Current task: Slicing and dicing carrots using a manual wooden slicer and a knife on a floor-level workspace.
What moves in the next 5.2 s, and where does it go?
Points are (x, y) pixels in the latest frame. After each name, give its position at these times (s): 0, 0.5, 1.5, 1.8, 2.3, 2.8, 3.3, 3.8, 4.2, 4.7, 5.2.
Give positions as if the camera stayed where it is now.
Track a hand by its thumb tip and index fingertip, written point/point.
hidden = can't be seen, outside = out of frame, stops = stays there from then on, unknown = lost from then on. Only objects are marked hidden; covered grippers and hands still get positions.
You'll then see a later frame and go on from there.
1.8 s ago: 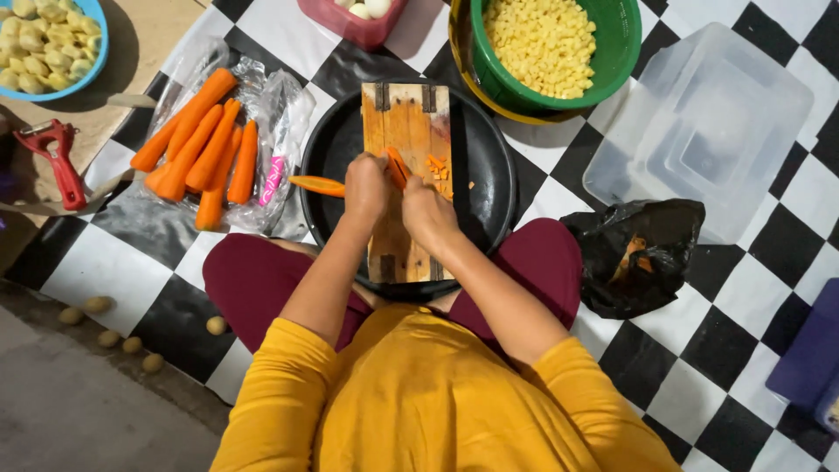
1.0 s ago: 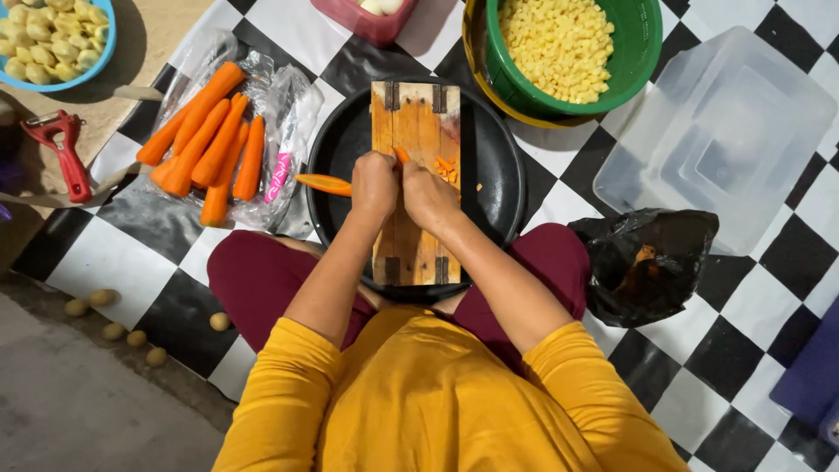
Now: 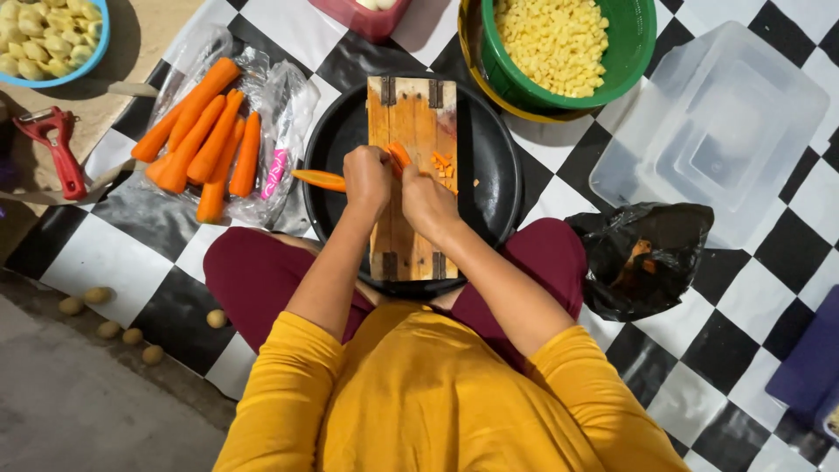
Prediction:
small knife with pink handle: (397, 163) (398, 172) (448, 195) (427, 170) (429, 178) (417, 165) (420, 167) (427, 181) (426, 188) (420, 186) (419, 184)
left hand: (382, 161)/(391, 162) (384, 161)/(390, 157) (410, 180)/(406, 163) (408, 178)/(404, 164) (408, 177)/(405, 163) (408, 176)/(404, 166) (409, 173)/(404, 162) (406, 183)/(402, 169) stops
right hand: (410, 187)/(410, 183) (412, 192)/(409, 197) (451, 215)/(458, 218) (428, 189)/(433, 191) (436, 196)/(437, 201) (426, 184)/(425, 187) (428, 192)/(433, 191) (436, 204)/(438, 203) (430, 211)/(432, 212) (427, 207)/(427, 207) (429, 194)/(424, 209)

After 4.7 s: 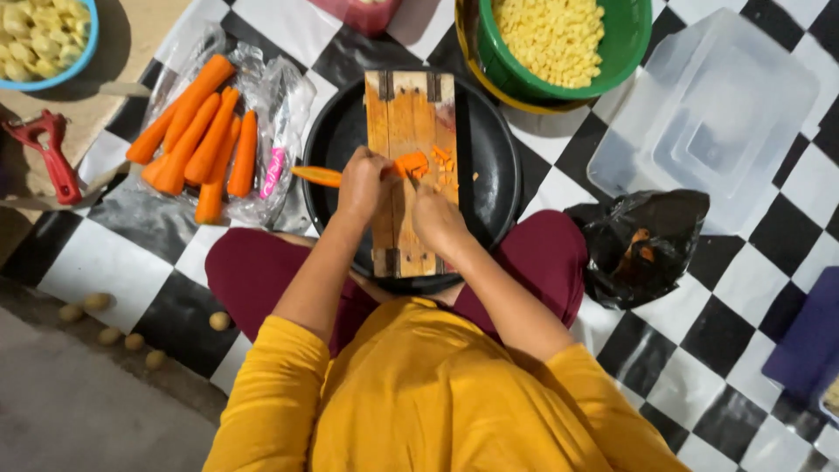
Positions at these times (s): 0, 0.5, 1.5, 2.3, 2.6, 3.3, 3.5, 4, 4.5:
small knife with pink handle: (414, 182) (413, 181) (418, 201) (410, 188) (422, 197) (403, 187) (423, 206) (422, 206) (414, 202)
left hand: (397, 180)/(391, 169) (399, 180)/(390, 168) (392, 184)/(385, 173) (406, 199)/(400, 190) (404, 199)/(393, 192) (401, 198)/(395, 192) (402, 202)/(390, 195) (397, 205)/(387, 200) (394, 209)/(386, 204)
right hand: (421, 204)/(421, 203) (423, 191)/(418, 205) (429, 224)/(432, 228) (415, 201)/(425, 201) (433, 221)/(439, 220) (418, 213)/(421, 207) (439, 232)/(439, 227) (432, 232)/(434, 229) (427, 225)/(429, 219)

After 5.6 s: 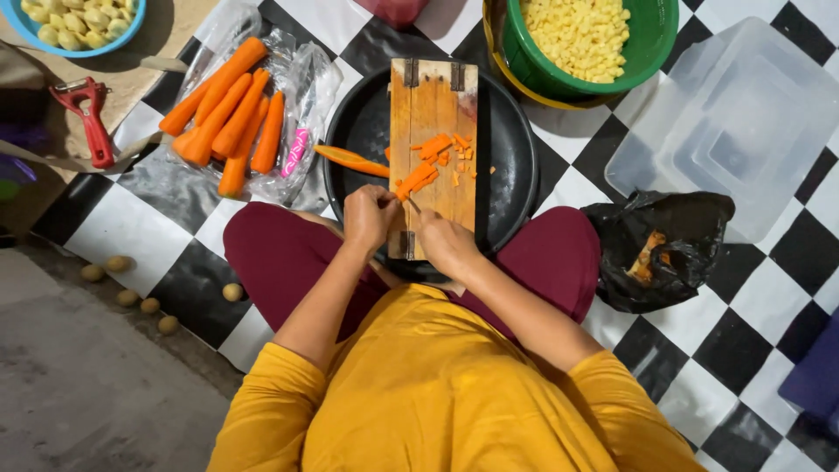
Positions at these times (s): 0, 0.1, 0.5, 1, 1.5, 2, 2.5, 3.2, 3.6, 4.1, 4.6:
small knife with pink handle: (416, 207) (426, 219) (408, 202) (407, 202) (407, 204) (491, 223) (522, 215) (484, 173) (458, 173) (420, 146) (416, 146)
cut carrot pieces: (418, 176) (417, 176) (421, 174) (423, 171) (424, 163) (441, 167) (445, 121) (476, 168) stops
slender carrot slice: (351, 160) (351, 160) (351, 160) (351, 160) (351, 160) (351, 160) (351, 160) (339, 145) (417, 171) (411, 150) (407, 147)
left hand: (394, 205)/(392, 202) (397, 205)/(394, 201) (397, 204)/(398, 202) (396, 205)/(396, 203) (368, 216)/(369, 213) (447, 194)/(417, 151) (494, 174)/(484, 138) (326, 161)/(326, 160) (408, 160)/(405, 164) (405, 169)/(412, 165) (401, 168)/(412, 164)
right hand: (426, 229)/(429, 228) (438, 242)/(444, 240) (417, 220)/(427, 221) (420, 224)/(425, 221) (410, 222)/(424, 225) (486, 242)/(491, 240) (518, 229)/(510, 241) (479, 158)/(474, 171) (455, 188)/(456, 197) (425, 148)/(425, 161) (424, 157)/(416, 165)

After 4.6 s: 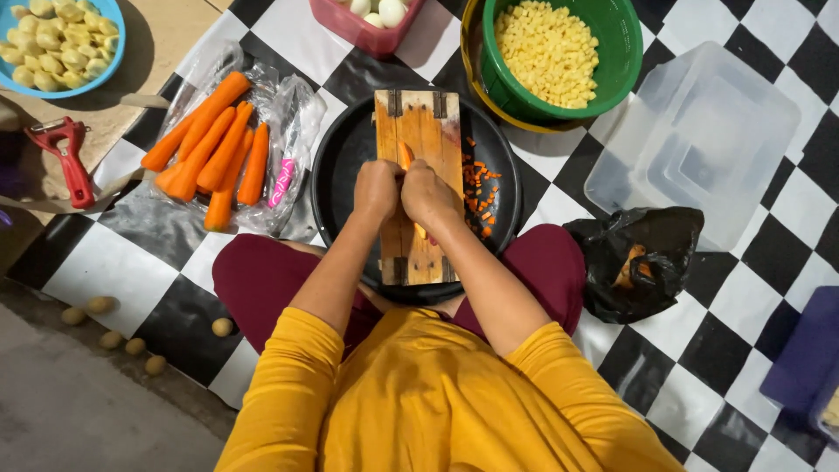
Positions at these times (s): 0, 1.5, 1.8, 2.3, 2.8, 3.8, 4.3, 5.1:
small knife with pink handle: (410, 161) (411, 167) (417, 193) (431, 250) (417, 211) (425, 177) (419, 187) (421, 194)
slender carrot slice: (405, 164) (407, 163) (413, 172) (416, 189) (413, 188) (404, 178) (402, 176) (428, 185)
thick carrot half: hidden hidden hidden hidden hidden (373, 188) (367, 202) (392, 202)
left hand: (394, 182)/(405, 178) (397, 176)/(406, 179) (400, 177)/(406, 175) (401, 177)/(406, 174) (409, 185)/(409, 181) (345, 178)/(348, 172) (368, 191)/(339, 176) (383, 186)/(373, 186)
right hand: (419, 172)/(410, 179) (417, 179)/(414, 189) (426, 215)/(420, 217) (437, 266)/(435, 271) (423, 242)/(422, 232) (406, 201)/(432, 196) (399, 212)/(426, 194) (418, 212)/(430, 216)

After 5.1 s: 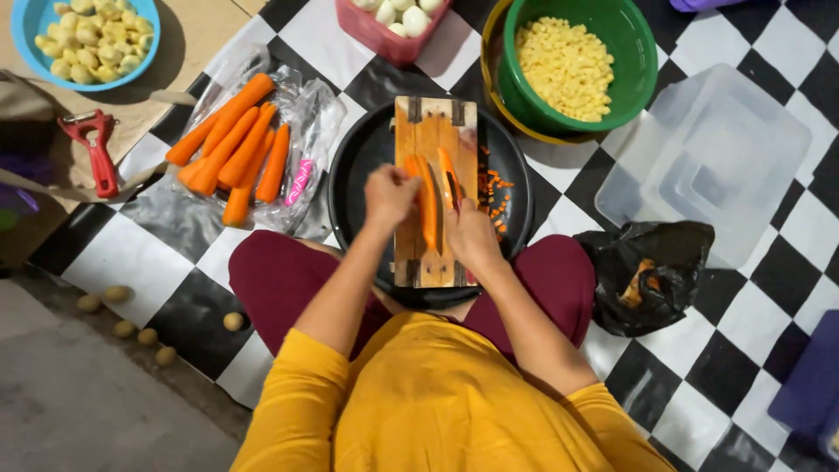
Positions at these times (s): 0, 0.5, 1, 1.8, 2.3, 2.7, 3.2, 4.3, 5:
small knife with pink handle: (454, 193) (445, 183) (446, 186) (439, 188) (438, 181) (443, 201) (460, 277) (441, 210) (450, 236)
thick carrot half: (425, 199) (436, 205) (435, 200) (434, 190) (431, 195) (436, 195) (436, 212) (437, 200) (438, 211)
left hand: (417, 184)/(406, 183) (433, 202)/(425, 165) (429, 204)/(424, 167) (426, 202)/(424, 167) (426, 200)/(424, 172) (427, 201)/(424, 171) (421, 197)/(417, 170) (424, 194)/(418, 173) (415, 189)/(416, 174)
right hand: (450, 210)/(460, 215) (445, 196)/(447, 206) (459, 187)/(445, 209) (437, 212)/(440, 213) (444, 192)/(436, 202) (449, 221)/(436, 231) (460, 295)/(466, 309) (456, 223)/(443, 234) (446, 257)/(447, 249)

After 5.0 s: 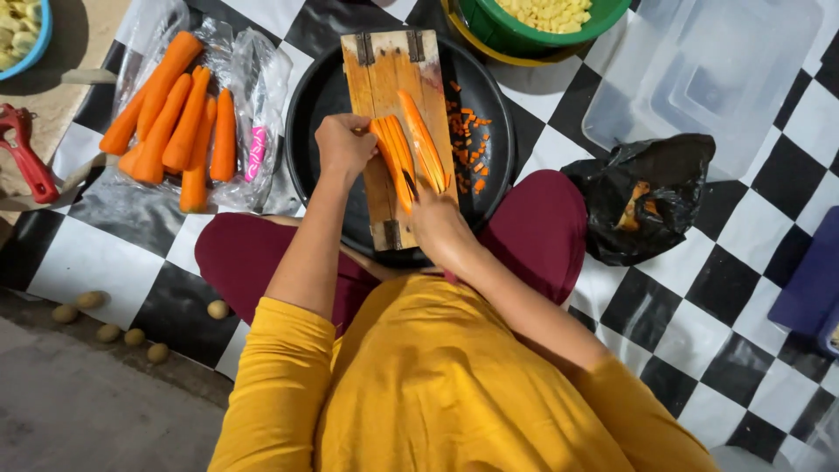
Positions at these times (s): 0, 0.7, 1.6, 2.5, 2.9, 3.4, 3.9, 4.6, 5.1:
small knife with pink handle: (410, 186) (384, 133) (407, 199) (407, 198) (431, 232) (375, 140) (372, 133) (405, 194) (397, 184)
thick carrot half: (396, 160) (389, 132) (397, 158) (394, 157) (395, 157) (386, 137) (388, 131) (394, 160) (390, 157)
right hand: (409, 210)/(410, 201) (390, 133)/(386, 156) (421, 200)/(418, 217) (410, 207)/(420, 214) (433, 247)/(441, 253) (375, 155)/(385, 163) (382, 147)/(378, 163) (405, 213)/(416, 220) (395, 204)/(412, 208)

